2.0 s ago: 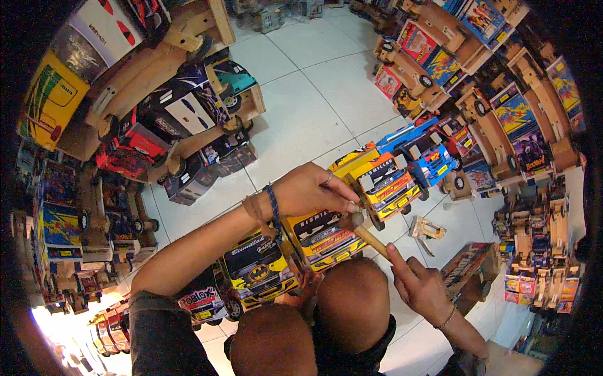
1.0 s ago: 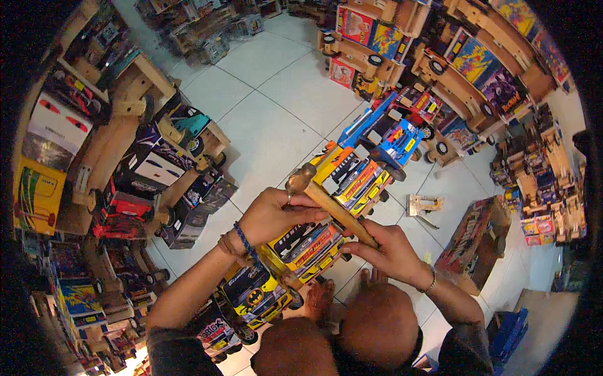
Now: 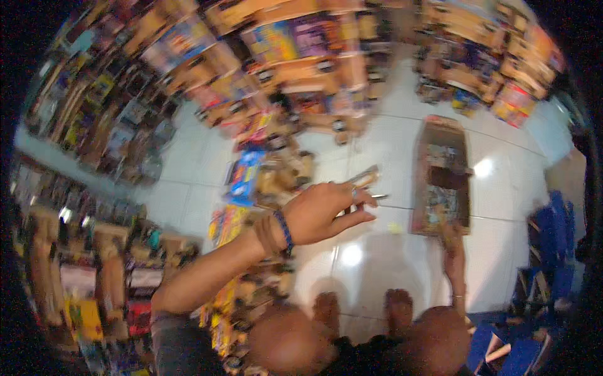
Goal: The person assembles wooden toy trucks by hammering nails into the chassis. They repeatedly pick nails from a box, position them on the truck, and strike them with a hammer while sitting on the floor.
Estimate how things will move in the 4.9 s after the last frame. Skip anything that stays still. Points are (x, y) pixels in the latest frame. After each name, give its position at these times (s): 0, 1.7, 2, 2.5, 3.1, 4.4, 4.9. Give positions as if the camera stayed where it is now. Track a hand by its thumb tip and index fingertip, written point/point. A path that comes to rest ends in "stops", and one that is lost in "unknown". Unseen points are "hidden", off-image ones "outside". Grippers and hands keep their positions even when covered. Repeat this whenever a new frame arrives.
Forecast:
wooden-handled hammer: (449, 235) (484, 224) (481, 184) (331, 177) (271, 220) (273, 253) (268, 262)
small metal plate: hidden (445, 183) (445, 191) (293, 228) (217, 294) (223, 293) (222, 294)
left hand: (358, 216)/(362, 206) (446, 182)/(442, 180) (442, 196)/(441, 188) (291, 246)/(294, 229) (215, 299)/(216, 288) (220, 298)/(224, 289) (220, 297)/(224, 290)
right hand: (443, 240)/(448, 222) (457, 254)/(454, 242) (461, 208)/(457, 198) (328, 231)/(317, 225) (280, 255)/(279, 246) (286, 286)/(287, 262) (288, 290)/(278, 259)

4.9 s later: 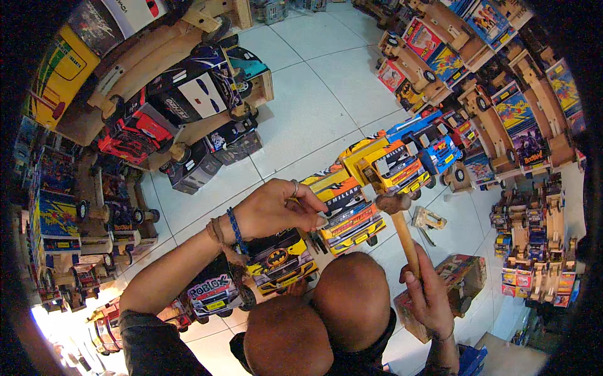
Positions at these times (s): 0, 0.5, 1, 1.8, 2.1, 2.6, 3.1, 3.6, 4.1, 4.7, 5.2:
wooden-handled hammer: (404, 237) (397, 238) (381, 241) (376, 241) (375, 240) (407, 257) (409, 255) (374, 241) (372, 237) (400, 221) (390, 201)
right hand: (407, 276)/(414, 243) (404, 277)/(409, 243) (398, 278)/(400, 244) (398, 274)/(391, 245) (399, 276)/(393, 247) (400, 278)/(402, 266) (399, 271)/(404, 255) (400, 270)/(395, 256) (400, 271)/(393, 245) (405, 257)/(410, 224) (372, 240)/(390, 215)

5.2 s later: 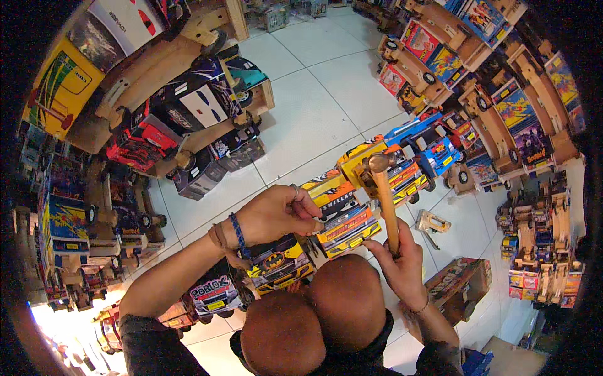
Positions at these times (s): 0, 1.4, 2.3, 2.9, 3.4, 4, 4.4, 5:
wooden-handled hammer: (387, 205) (455, 334) (442, 339) (481, 295) (482, 285) (435, 267) (427, 263) (410, 285)
small metal plate: hidden hidden hidden (471, 298) (461, 293) (407, 285) (295, 237) (301, 231)
left hand: (319, 229)/(315, 219) (445, 304)/(446, 298) (423, 316)/(422, 314) (472, 300)/(468, 294) (461, 300)/(462, 284) (411, 282)/(413, 259) (290, 234)/(298, 218) (297, 227)/(303, 216)
right hand: (369, 244)/(388, 219) (441, 339)/(443, 339) (430, 342)/(432, 339) (457, 310)/(458, 303) (459, 304)/(458, 298) (411, 311)/(413, 295) (397, 298)/(398, 280) (387, 311)/(383, 298)

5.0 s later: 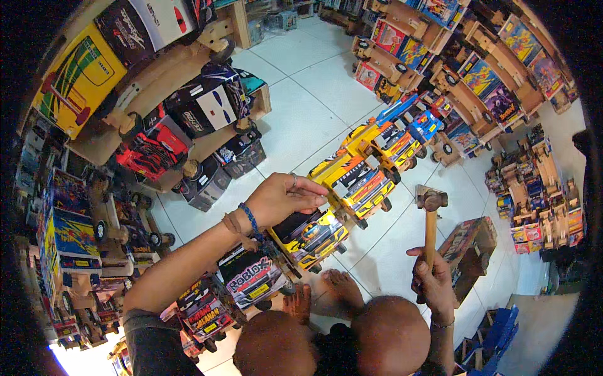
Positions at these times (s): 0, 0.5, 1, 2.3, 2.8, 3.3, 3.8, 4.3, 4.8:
wooden-handled hammer: (431, 233) (405, 222) (399, 226) (375, 220) (366, 219) (365, 223) (373, 236) (368, 224) (441, 206)
right hand: (418, 261)/(410, 253) (402, 251)/(390, 246) (399, 256)/(388, 248) (395, 254)/(391, 221) (394, 251)/(387, 218) (392, 255)/(383, 224) (397, 258)/(379, 238) (395, 254)/(382, 231) (425, 238)/(434, 214)

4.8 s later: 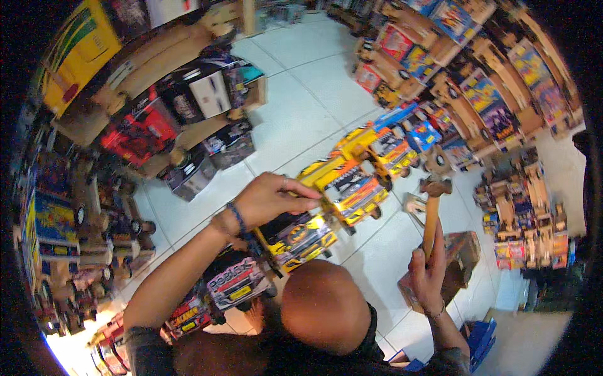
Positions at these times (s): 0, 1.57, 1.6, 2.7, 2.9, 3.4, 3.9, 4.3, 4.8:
wooden-handled hammer: (432, 218) (441, 300) (440, 303) (432, 317) (433, 316) (431, 315) (470, 296) (472, 254) (387, 174)
wooden box of metal pieces: (449, 270) (422, 303) (419, 304) (420, 297) stops
small metal plate: hidden hidden hidden hidden hidden (428, 282) (460, 271) (444, 262) (323, 218)
left hand: (313, 206)/(315, 199) (430, 271)/(430, 270) (428, 272)/(429, 271) (412, 285)/(415, 276) (413, 284)/(418, 279) (428, 286)/(430, 281) (462, 271)/(460, 265) (449, 260)/(443, 250) (319, 216)/(326, 202)
right hand: (412, 249)/(424, 225) (432, 307)/(433, 298) (430, 309)/(430, 301) (424, 318)/(423, 312) (424, 317)/(423, 312) (422, 316)/(420, 311) (456, 303)/(456, 296) (453, 275)/(449, 265) (371, 225)/(359, 206)

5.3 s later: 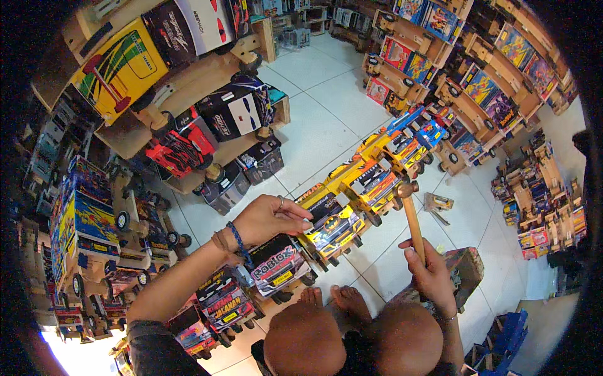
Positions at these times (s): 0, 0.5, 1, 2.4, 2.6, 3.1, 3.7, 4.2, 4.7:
wooden-handled hammer: (413, 223) (424, 232) (407, 224) (361, 235) (360, 235) (365, 234) (390, 238) (357, 238) (379, 228)
right hand: (406, 250)/(403, 250) (418, 260)/(413, 256) (410, 259)/(407, 245) (392, 265)/(373, 238) (393, 266)/(372, 239) (397, 261)/(380, 237) (396, 261)/(384, 240) (394, 260)/(378, 238) (391, 256)/(390, 224)

